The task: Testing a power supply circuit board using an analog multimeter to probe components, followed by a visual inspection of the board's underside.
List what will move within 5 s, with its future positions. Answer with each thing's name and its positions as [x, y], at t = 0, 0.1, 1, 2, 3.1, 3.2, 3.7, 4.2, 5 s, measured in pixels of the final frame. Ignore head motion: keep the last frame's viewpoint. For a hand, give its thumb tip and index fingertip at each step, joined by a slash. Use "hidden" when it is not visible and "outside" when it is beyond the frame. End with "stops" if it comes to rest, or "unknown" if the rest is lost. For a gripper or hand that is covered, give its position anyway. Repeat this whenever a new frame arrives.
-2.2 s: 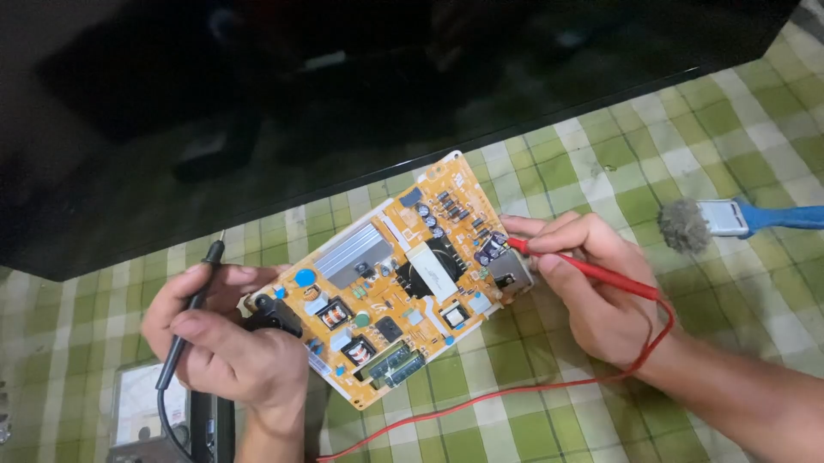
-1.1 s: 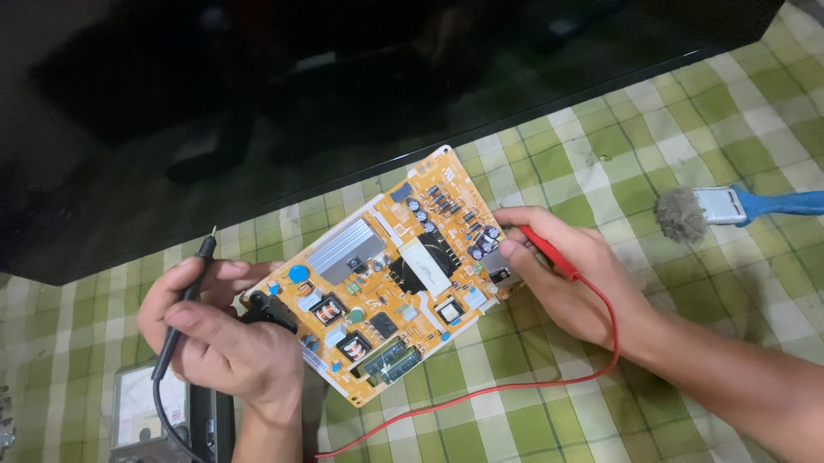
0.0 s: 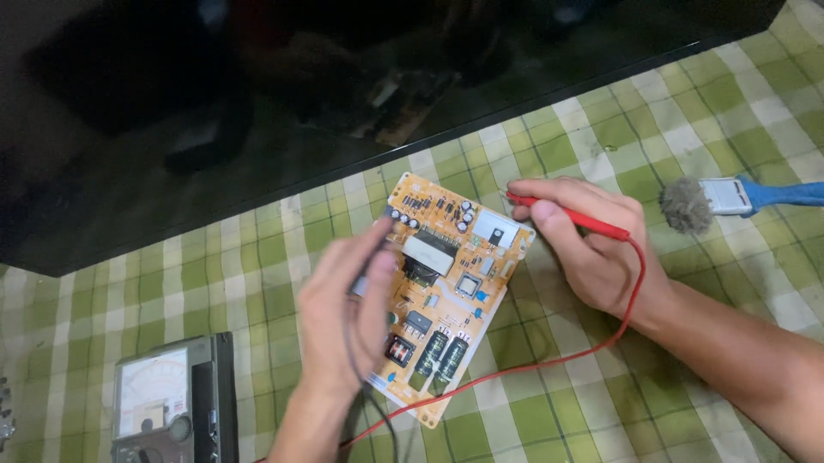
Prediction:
red multimeter probe: [570, 217] [575, 215] [565, 245] [549, 253] [552, 235] [561, 245] [543, 254] [568, 220] [567, 227]
black multimeter probe: [368, 257] [398, 273] [454, 278] [452, 278] [447, 279] [449, 281] [447, 279] [460, 272] [404, 272]
left hand: [394, 263]/[392, 223] [426, 273]/[424, 239] [467, 289]/[474, 260] [466, 287]/[475, 255] [452, 291]/[464, 259] [459, 289]/[466, 260] [460, 285]/[468, 258] [469, 284]/[478, 255] [419, 273]/[427, 257]
right hand: [540, 204]/[514, 188] [528, 209]/[517, 202] [520, 240]/[512, 235] [508, 256]/[505, 251] [537, 235]/[529, 234] [525, 248]/[520, 244] [501, 255]/[505, 257] [561, 220]/[557, 213] [519, 224]/[516, 234]

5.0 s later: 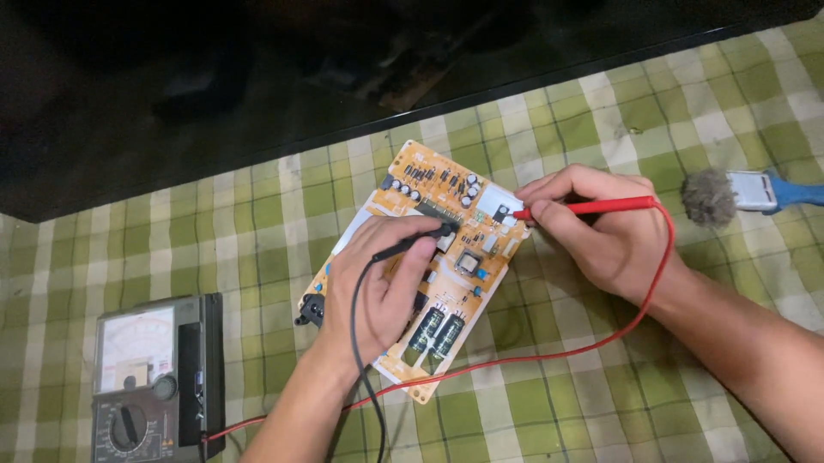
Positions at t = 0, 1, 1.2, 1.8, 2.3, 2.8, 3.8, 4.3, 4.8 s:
red multimeter probe: [586, 207] [545, 253] [555, 250] [542, 247] [548, 246] [541, 217] [538, 223] [540, 232] [529, 238]
black multimeter probe: [412, 242] [377, 224] [379, 225] [365, 218] [362, 216] [402, 246] [314, 211] [260, 198] [281, 206]
left hand: [429, 243]/[437, 228] [394, 227]/[392, 207] [395, 225]/[393, 206] [377, 220]/[381, 200] [372, 217]/[379, 199] [423, 252]/[424, 237] [329, 208]/[334, 187] [262, 195]/[277, 179] [282, 203]/[302, 195]
right hand: [534, 200]/[530, 211] [496, 258]/[484, 243] [509, 252]/[497, 244] [499, 251]/[505, 269] [511, 254]/[518, 274] [504, 226]/[490, 216] [502, 236]/[492, 227] [502, 239]/[498, 226] [503, 247]/[490, 230]

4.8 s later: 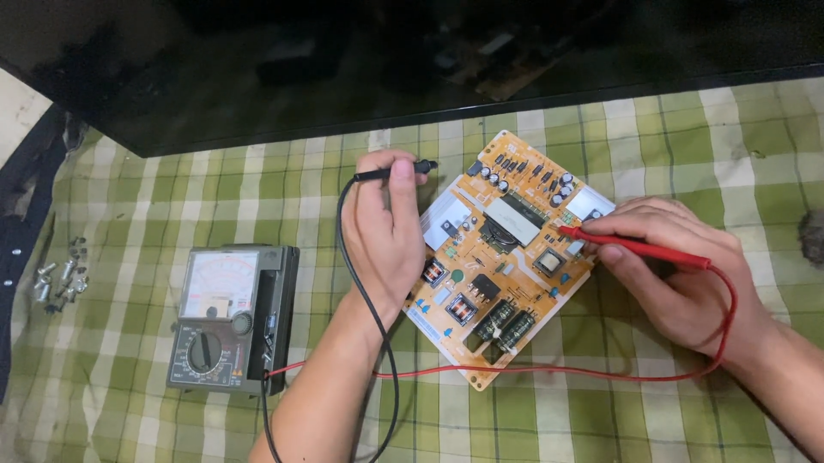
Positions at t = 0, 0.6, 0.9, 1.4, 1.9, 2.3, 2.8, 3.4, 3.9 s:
red multimeter probe: [635, 246] [636, 243] [643, 234] [642, 229] [638, 229] [635, 229] stops
black multimeter probe: [394, 171] [362, 165] [338, 161] [329, 164] [328, 163] [327, 164] [330, 162] [337, 163] [342, 163]
left hand: [399, 168]/[411, 165] [358, 160]/[386, 172] [318, 149]/[359, 161] [306, 153]/[349, 160] [304, 153]/[347, 158] [300, 153]/[347, 158] [306, 152]/[352, 159] [315, 153]/[358, 159] [323, 154]/[363, 158]
right hand: [604, 250]/[590, 231] [604, 244]/[588, 227] [615, 229]/[595, 220] [614, 222]/[597, 210] [608, 226]/[595, 213] [605, 227]/[589, 212] stops

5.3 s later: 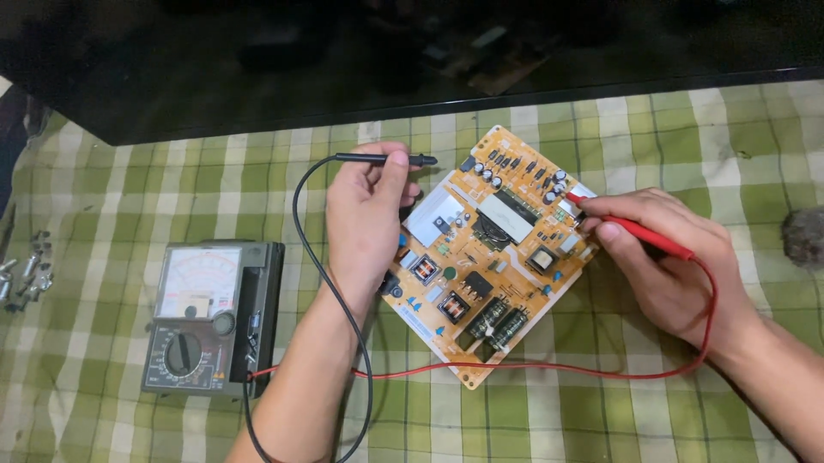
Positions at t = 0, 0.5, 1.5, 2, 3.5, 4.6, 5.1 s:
red multimeter probe: [630, 226] [644, 225] [596, 288] [590, 286] [595, 283] [641, 258] [627, 253]
black multimeter probe: [385, 158] [391, 149] [419, 171] stops
left hand: [401, 156]/[408, 151] [419, 150]/[418, 151] [444, 173]/[441, 174] stops
right hand: [602, 226]/[583, 205] [607, 222]/[594, 211] [562, 296]/[543, 292] [559, 296]/[537, 290] [561, 292]/[546, 288] [602, 251]/[584, 264] [596, 253]/[580, 231]

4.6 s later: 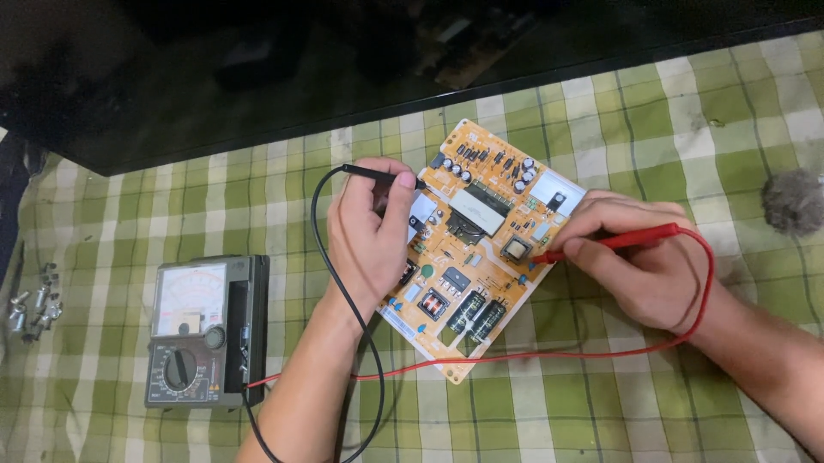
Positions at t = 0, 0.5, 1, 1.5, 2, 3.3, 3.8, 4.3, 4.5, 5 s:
red multimeter probe: [608, 242] [589, 238] [608, 213] [602, 210] [587, 197] [620, 96] [587, 115] [573, 122] stops
black multimeter probe: [384, 176] [384, 177] [393, 180] [404, 184] [412, 189] [380, 150] [427, 148] [452, 158] [456, 162] [458, 165]
left hand: [407, 175]/[406, 176] [407, 177]/[407, 178] [417, 179]/[417, 179] [429, 185]/[429, 176] [432, 191]/[428, 174] [397, 149]/[402, 133] [445, 142]/[445, 141] [471, 159]/[472, 152] [473, 161]/[474, 154] [472, 163]/[477, 158]
right hand: [569, 237]/[552, 252] [559, 241]/[542, 220] [584, 208]/[570, 198] [576, 211]/[571, 201] [569, 205]/[560, 185] [627, 89]/[591, 77] [569, 101]/[559, 114] [552, 115]/[540, 127] stops

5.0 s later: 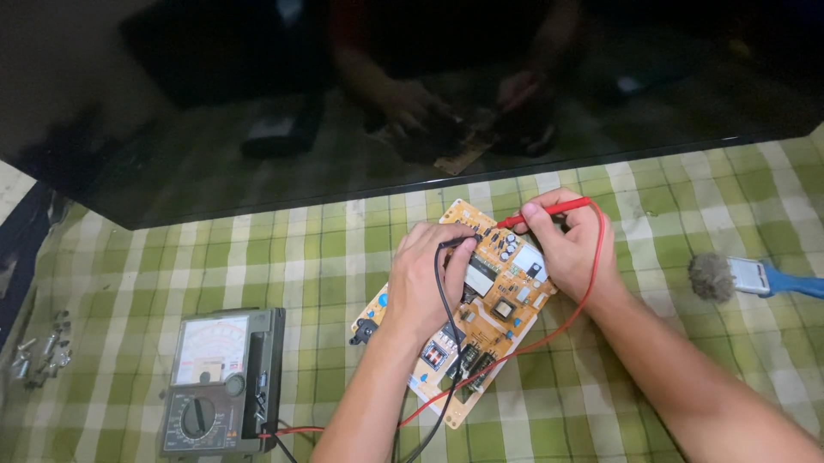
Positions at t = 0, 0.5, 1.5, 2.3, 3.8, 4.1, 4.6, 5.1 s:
red multimeter probe: [543, 212] [544, 212] [544, 210] [552, 208] [533, 225] [532, 226] [550, 214] [543, 214]
black multimeter probe: [458, 242] [458, 242] [459, 241] [460, 239] [463, 232] [445, 225] [446, 230] [455, 233]
left hand: [470, 241]/[473, 237] [470, 242]/[473, 238] [470, 242]/[472, 238] [466, 243]/[467, 233] [472, 234]/[480, 226] [452, 222]/[464, 216] [451, 226]/[458, 228] [463, 231]/[467, 231]
right hand: [529, 205]/[521, 215] [530, 206]/[520, 214] [529, 201]/[522, 209] [537, 198]/[536, 211] [517, 227]/[514, 229] [517, 223]/[514, 229] [533, 203]/[526, 217] [528, 208]/[522, 216]

